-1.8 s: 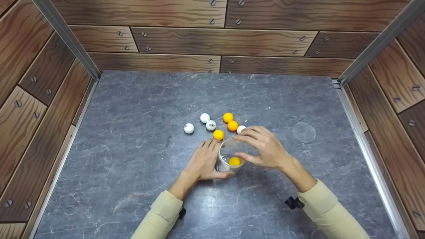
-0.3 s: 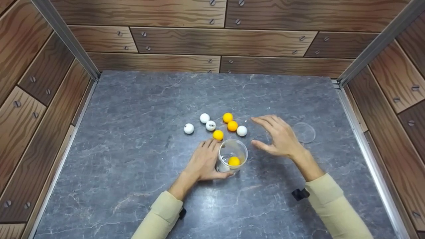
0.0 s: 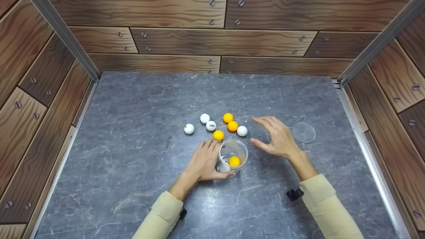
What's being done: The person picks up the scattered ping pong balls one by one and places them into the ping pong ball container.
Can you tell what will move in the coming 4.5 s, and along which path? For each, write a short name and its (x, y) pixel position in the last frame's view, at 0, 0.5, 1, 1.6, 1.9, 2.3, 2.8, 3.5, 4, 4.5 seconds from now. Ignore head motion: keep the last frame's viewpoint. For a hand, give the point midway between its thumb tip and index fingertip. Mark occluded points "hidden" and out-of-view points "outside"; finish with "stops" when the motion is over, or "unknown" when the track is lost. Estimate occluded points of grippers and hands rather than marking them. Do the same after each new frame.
white ping pong ball: (242, 131) (242, 131) (242, 131) (242, 131) (242, 131) (242, 131) (242, 131) (247, 132) (251, 132) (254, 132)
right hand: (257, 133) (253, 134) (249, 135) (248, 133) (247, 133) (246, 134) (246, 134) (250, 135) (254, 135) (258, 135)

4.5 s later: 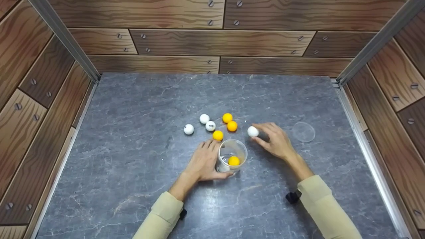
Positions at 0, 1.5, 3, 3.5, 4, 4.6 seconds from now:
white ping pong ball: (253, 131) (250, 132) (242, 141) (233, 149) (230, 152) (230, 151)
right hand: (257, 135) (255, 135) (246, 145) (239, 153) (236, 155) (235, 155)

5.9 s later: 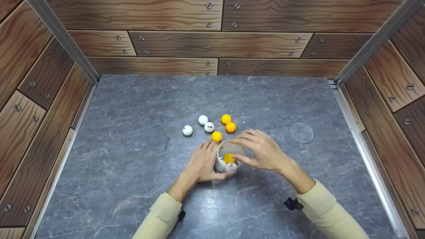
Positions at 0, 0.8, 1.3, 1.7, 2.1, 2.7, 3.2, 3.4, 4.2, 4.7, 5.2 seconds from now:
right hand: (237, 152) (243, 139) (248, 132) (250, 129) (250, 129) (244, 130) (240, 129) (239, 130) stops

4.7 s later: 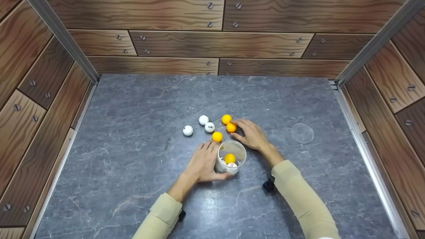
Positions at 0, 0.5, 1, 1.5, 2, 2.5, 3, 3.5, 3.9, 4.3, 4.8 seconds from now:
orange ping pong ball: (231, 127) (232, 128) (232, 129) (233, 129) (236, 130) (238, 131) (238, 133) (241, 133) (242, 136) (240, 141) (236, 147)
right hand: (236, 131) (237, 131) (237, 132) (238, 132) (241, 133) (243, 135) (244, 137) (246, 138) (247, 141) (246, 145) (242, 152)

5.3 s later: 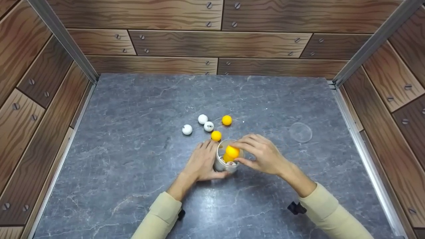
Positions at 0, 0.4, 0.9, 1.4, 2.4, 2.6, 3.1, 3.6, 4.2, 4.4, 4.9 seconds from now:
orange ping pong ball: (232, 151) (232, 151) (223, 155) stops
right hand: (239, 155) (239, 155) (240, 152) (243, 145) (245, 131) (245, 129) (244, 127) (243, 125) (238, 124) (237, 124) (233, 122)

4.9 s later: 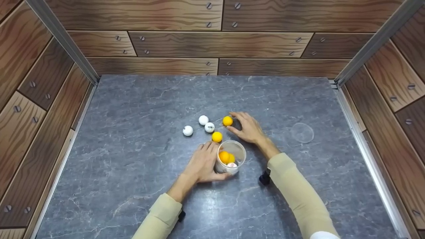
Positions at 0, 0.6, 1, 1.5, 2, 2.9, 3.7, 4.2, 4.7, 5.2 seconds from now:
orange ping pong ball: (228, 121) (228, 121) (227, 122) (228, 123) (232, 121) (232, 123) (233, 123) (234, 125) (236, 124) (238, 126)
right hand: (234, 123) (233, 123) (231, 124) (232, 126) (235, 125) (236, 126) (237, 127) (238, 129) (240, 128) (242, 130)

